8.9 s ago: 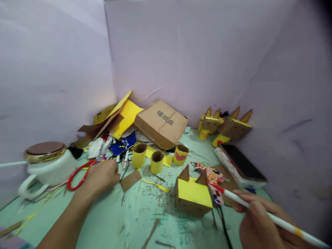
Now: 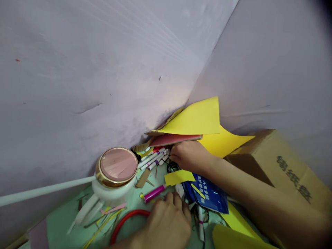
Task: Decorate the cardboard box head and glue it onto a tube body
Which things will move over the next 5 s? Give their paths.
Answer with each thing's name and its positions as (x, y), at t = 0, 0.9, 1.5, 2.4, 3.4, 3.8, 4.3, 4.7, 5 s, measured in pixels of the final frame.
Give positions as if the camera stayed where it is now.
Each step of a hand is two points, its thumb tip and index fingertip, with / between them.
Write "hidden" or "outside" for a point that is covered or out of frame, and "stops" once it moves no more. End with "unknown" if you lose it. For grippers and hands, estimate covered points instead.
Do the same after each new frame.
thick white marker with red band: hidden (197, 162) (251, 218) hidden hidden hidden hidden hidden hidden
left hand: (184, 217)/(181, 206) (173, 223)/(182, 204) (206, 220)/(214, 221) unknown

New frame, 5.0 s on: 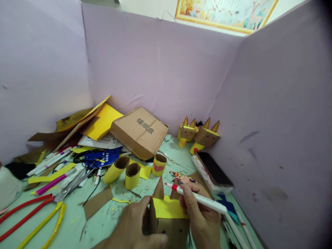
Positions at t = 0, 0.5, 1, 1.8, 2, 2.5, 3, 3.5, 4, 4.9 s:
thick white marker with red band: (197, 198) (196, 204) (191, 202) (189, 203) (191, 201) (186, 207) (203, 200) (195, 199) (196, 201) (198, 202)
right hand: (186, 186)/(181, 192) (180, 193)/(175, 197) (176, 192)/(174, 190) (174, 195)/(170, 196) (176, 193)/(173, 190) (171, 198)/(169, 204) (184, 191)/(180, 192) (179, 190)/(178, 189) (181, 191)/(179, 199) (183, 191)/(181, 197)

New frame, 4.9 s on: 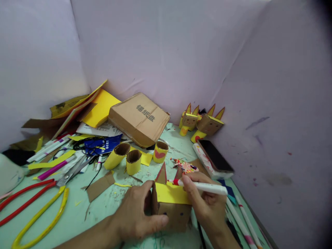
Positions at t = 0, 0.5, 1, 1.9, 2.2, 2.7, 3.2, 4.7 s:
cardboard box head with pointed ears: (171, 203) (171, 202) (171, 202) (172, 202) (172, 203) (170, 200) (168, 193) (169, 194)
thick white marker with red band: (200, 187) (216, 186) (211, 190) (210, 189) (207, 191) (210, 191) (219, 183) (211, 185)
left hand: (168, 219)/(161, 199) (170, 215)/(159, 201) (169, 217)/(159, 202) (166, 218)/(160, 202) (166, 218)/(160, 202) (166, 214)/(162, 194) (165, 204)/(163, 182) (166, 206)/(162, 187)
right hand: (185, 177)/(182, 183) (199, 174)/(194, 176) (195, 178)/(192, 183) (194, 178)/(190, 183) (192, 181)/(189, 189) (196, 178)/(192, 186) (200, 172)/(197, 170) (195, 175)/(191, 180)

